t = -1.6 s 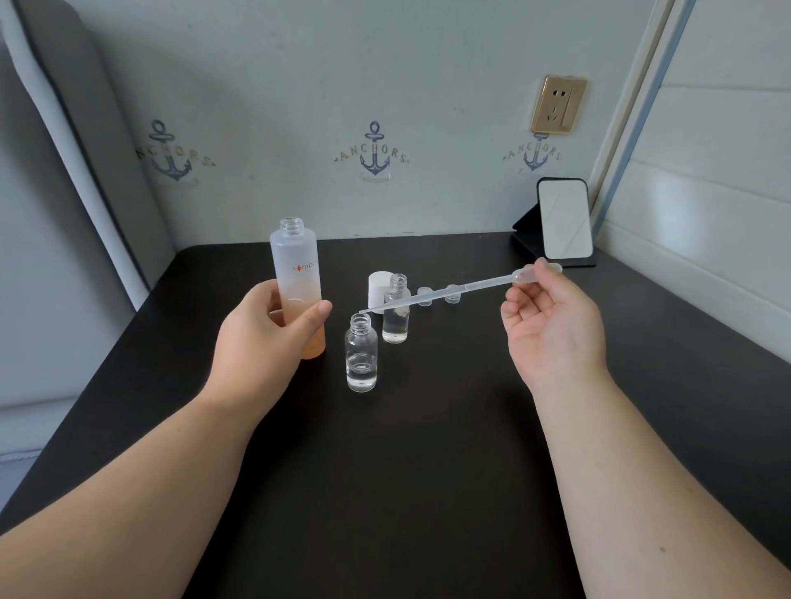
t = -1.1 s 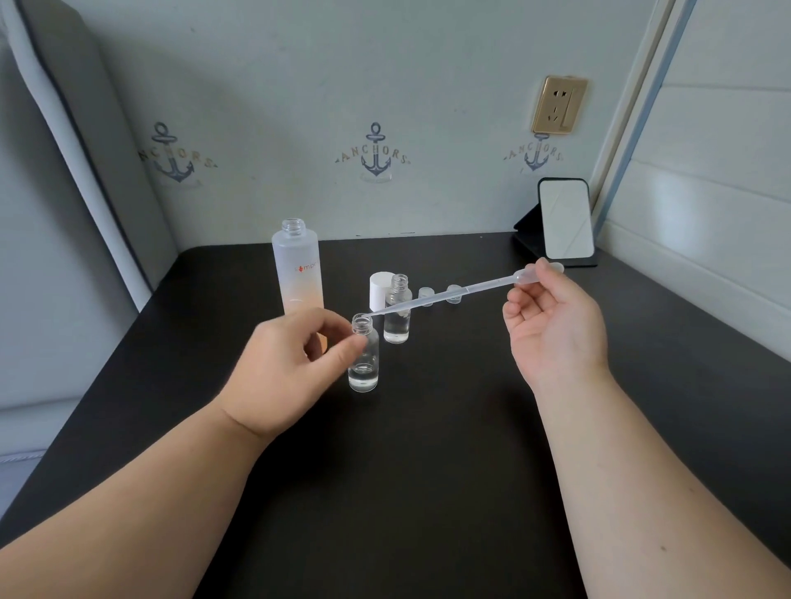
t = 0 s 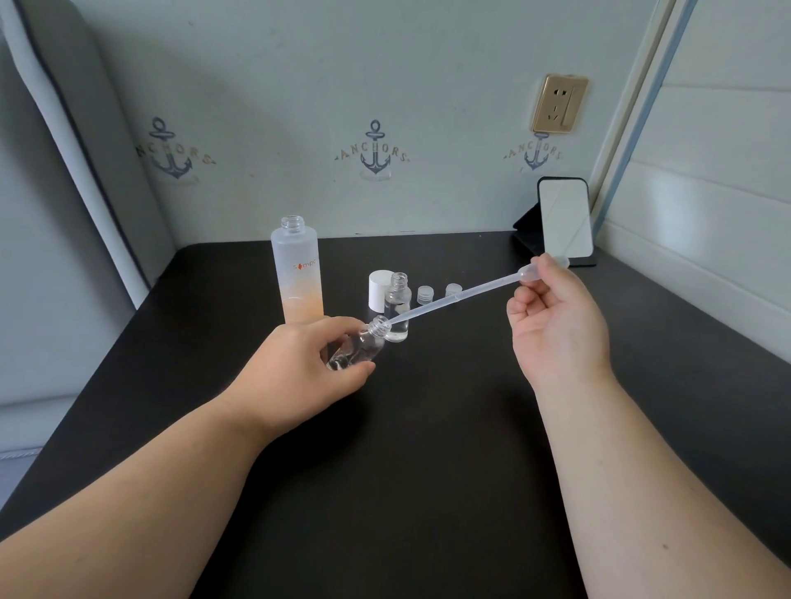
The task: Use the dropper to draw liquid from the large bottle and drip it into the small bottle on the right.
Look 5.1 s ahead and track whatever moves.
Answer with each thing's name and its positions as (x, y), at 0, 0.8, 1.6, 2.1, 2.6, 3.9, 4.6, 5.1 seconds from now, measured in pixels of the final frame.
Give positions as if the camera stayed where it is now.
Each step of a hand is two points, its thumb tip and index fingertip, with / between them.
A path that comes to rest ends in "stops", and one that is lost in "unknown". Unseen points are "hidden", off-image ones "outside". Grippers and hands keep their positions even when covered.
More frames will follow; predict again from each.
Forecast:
large frosted bottle with orange base: (299, 285) (299, 285) (299, 285) (299, 285) (299, 287) (327, 305) (341, 309) (343, 308)
translucent plastic dropper: (476, 290) (474, 291) (476, 285) (465, 277) (461, 273) (442, 276) (406, 298) (408, 296)
left hand: (367, 364)/(370, 335) (369, 364)/(368, 334) (371, 362)/(361, 339) (341, 308)/(341, 324) (324, 302)/(296, 275) (322, 328)/(325, 292) (332, 329)/(330, 290) (337, 326)/(336, 293)
right hand: (531, 263)/(532, 270) (528, 264)/(532, 268) (534, 262)/(533, 262) (529, 262)/(525, 261) (529, 263)/(520, 262) (497, 266)/(496, 261) (421, 297)/(420, 296) (429, 294)/(424, 291)

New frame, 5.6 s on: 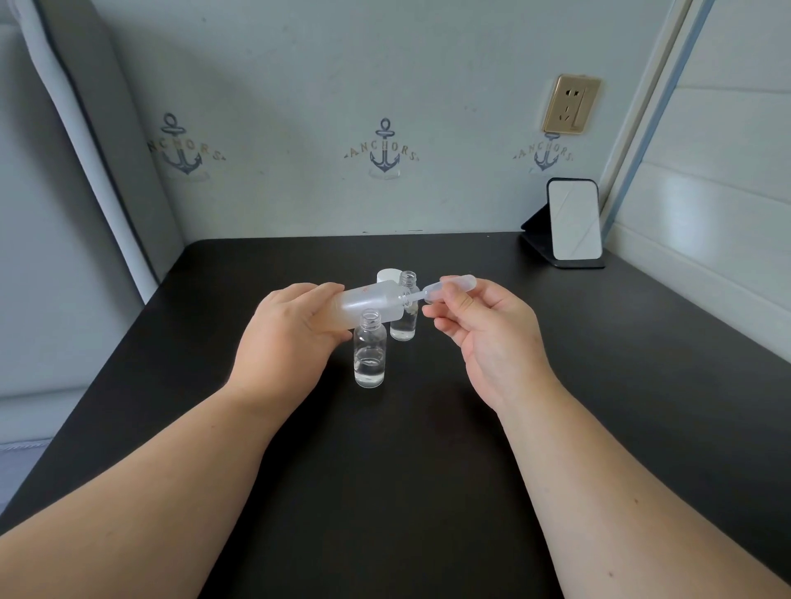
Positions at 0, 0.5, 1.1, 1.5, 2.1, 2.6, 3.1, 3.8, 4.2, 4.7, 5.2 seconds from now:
large frosted bottle with orange base: (351, 308) (335, 303) (318, 281) stops
translucent plastic dropper: (418, 295) (438, 278) (478, 258) (476, 282) (478, 289) (486, 289) (487, 290) (483, 289) (483, 289) (478, 284) (475, 275)
left hand: (343, 325)/(343, 293) (333, 325)/(330, 285) (333, 303)/(326, 288) (343, 304)/(310, 275) (385, 344)/(370, 337) (378, 364)/(378, 344) (378, 365)/(380, 337) (377, 364)/(377, 333) (377, 363)/(377, 336) (378, 362)/(374, 344) (346, 302)/(350, 318)
right hand: (444, 289)/(438, 286) (496, 269)/(490, 275) (548, 258)/(547, 265) (541, 266)/(536, 273) (540, 267)/(536, 274) (544, 265)/(543, 269) (541, 264)/(542, 266) (538, 264)/(540, 267) (537, 265)/(538, 264) (534, 263)/(532, 265) (544, 264)/(535, 264)

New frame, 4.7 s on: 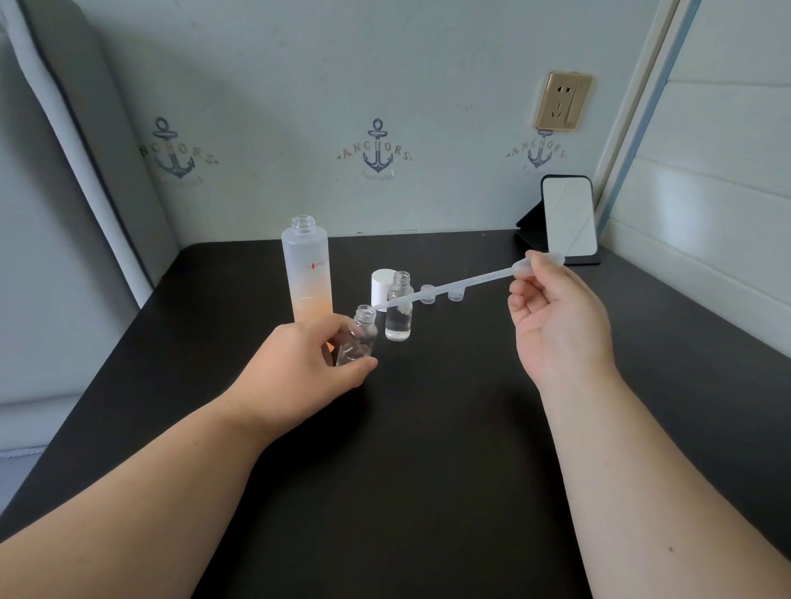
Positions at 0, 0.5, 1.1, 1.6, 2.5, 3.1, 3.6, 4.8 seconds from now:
large frosted bottle with orange base: (309, 285) (309, 285) (309, 286) (324, 289) (342, 305) (346, 308) (345, 307) (322, 295)
translucent plastic dropper: (471, 283) (468, 274) (457, 262) (464, 252) (414, 289) (411, 294) (410, 294) (461, 264)
left hand: (372, 363)/(368, 344) (338, 303)/(343, 319) (331, 311)/(311, 288) (332, 318)/(323, 288) (330, 326)/(328, 284) (334, 327)/(334, 288) (331, 328)/(332, 287) (317, 319)/(315, 284)
right hand: (526, 261)/(524, 262) (536, 261)/(527, 261) (529, 258)/(518, 261) (538, 256)/(525, 258) (446, 283)/(444, 282) (433, 290)/(428, 291) (432, 289)/(428, 284) (529, 256)/(520, 262)

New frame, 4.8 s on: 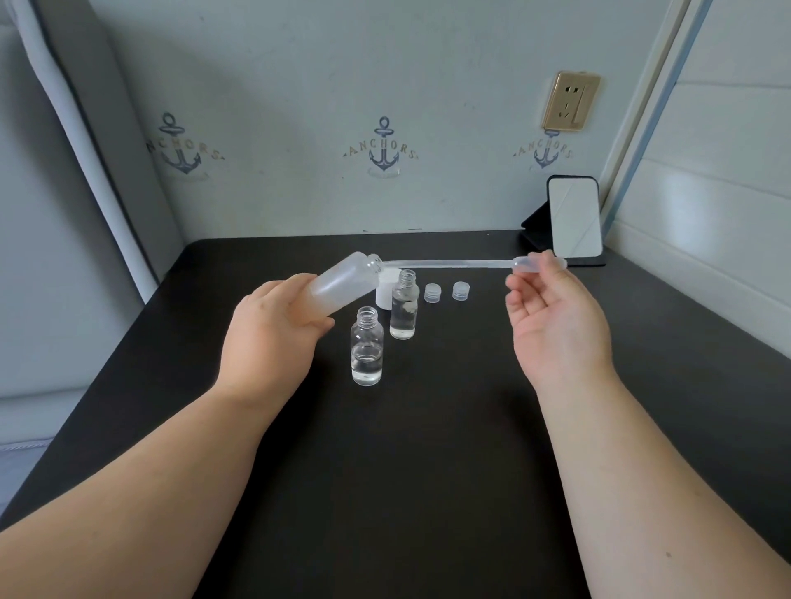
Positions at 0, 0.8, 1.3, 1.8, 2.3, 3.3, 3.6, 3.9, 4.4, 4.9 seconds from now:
large frosted bottle with orange base: (328, 293) (310, 282) (310, 281) (310, 281) (310, 281) (310, 281) (310, 281) (310, 281) (310, 281) (322, 282)
translucent plastic dropper: (467, 263) (473, 282) (476, 285) (487, 286) (484, 287) (482, 285) (479, 274) (472, 267) (460, 260) (466, 246)
left hand: (322, 317)/(321, 281) (337, 303)/(306, 278) (377, 329)/(362, 329) (373, 357)/(374, 338) (374, 361)/(378, 333) (376, 359)/(375, 335) (381, 362)/(370, 344) (363, 323)/(362, 319) (335, 302)/(309, 275) (333, 311)/(328, 284)
right hand: (536, 257)/(527, 262) (543, 258)/(535, 266) (538, 259)/(533, 272) (544, 260)/(545, 266) (538, 259)/(543, 262) (537, 260)/(536, 259) (550, 260)/(542, 257) (543, 259)/(535, 256) (538, 258)/(524, 255) (543, 252)/(527, 252)

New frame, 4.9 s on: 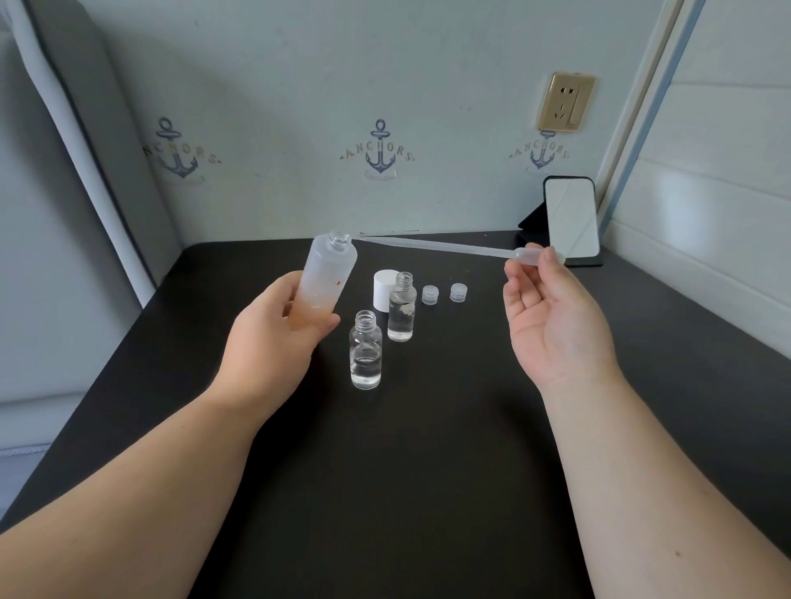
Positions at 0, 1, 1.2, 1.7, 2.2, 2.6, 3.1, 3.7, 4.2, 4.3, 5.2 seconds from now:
large frosted bottle with orange base: (319, 285) (329, 301) (337, 303) (348, 308) (347, 308) (344, 307) (326, 298) (308, 283) stops
translucent plastic dropper: (462, 248) (451, 273) (426, 284) (414, 296) (415, 296) (420, 290) (450, 270) (468, 268) (467, 286) (467, 288) (474, 289)
left hand: (330, 314)/(324, 287) (321, 326)/(321, 282) (326, 328)/(329, 287) (337, 326)/(339, 288) (338, 328)/(338, 289) (334, 329)/(334, 289) (320, 323)/(317, 284) (324, 307)/(311, 289) (333, 301)/(303, 274) (316, 298)/(291, 267) (374, 358)/(376, 337)
right hand: (538, 254)/(523, 253) (511, 260)/(505, 261) (476, 275)/(471, 272) (435, 291)/(432, 288) (441, 288)/(436, 287) (462, 275)/(452, 282) (522, 259)/(507, 265) (543, 258)/(530, 268) (536, 262)/(527, 274) stops

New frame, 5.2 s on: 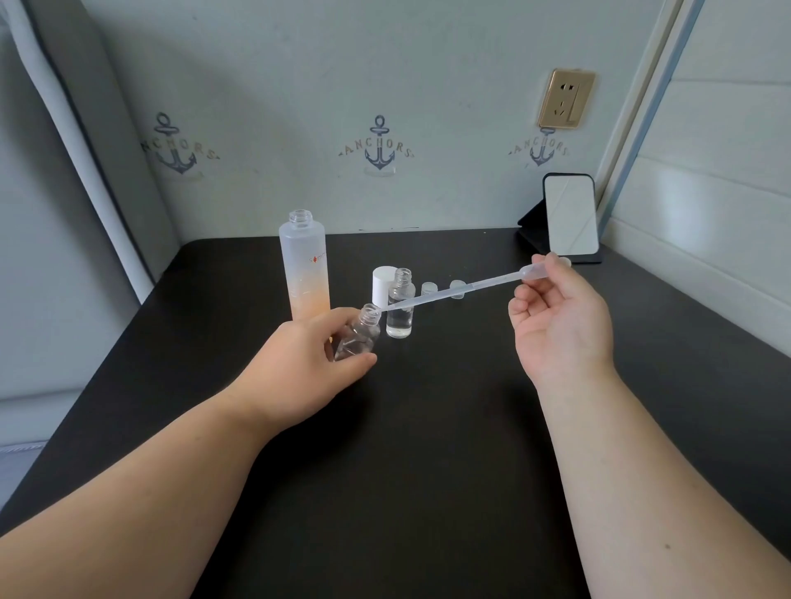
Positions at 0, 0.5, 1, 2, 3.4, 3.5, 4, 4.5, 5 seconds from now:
large frosted bottle with orange base: (307, 280) (307, 280) (307, 280) (307, 280) (319, 283) (321, 284) (323, 287) (324, 293) (333, 300)
translucent plastic dropper: (473, 285) (476, 287) (471, 286) (471, 273) (461, 252) (462, 251) (469, 255) (473, 263) (436, 280)
left hand: (372, 354)/(374, 334) (372, 357)/(378, 305) (370, 357)/(380, 309) (372, 359)/(361, 349) (334, 313)/(325, 282) (334, 313)/(325, 280) (327, 311)/(326, 286) (318, 320)/(317, 276) (322, 322)/(324, 283)
right hand: (535, 260)/(529, 267) (531, 257)/(527, 261) (525, 261)/(522, 260) (545, 256)/(534, 255) (534, 253)/(526, 260) (537, 252)/(527, 259) (541, 253)/(528, 257) (540, 255)/(534, 259) (490, 267)/(488, 272)

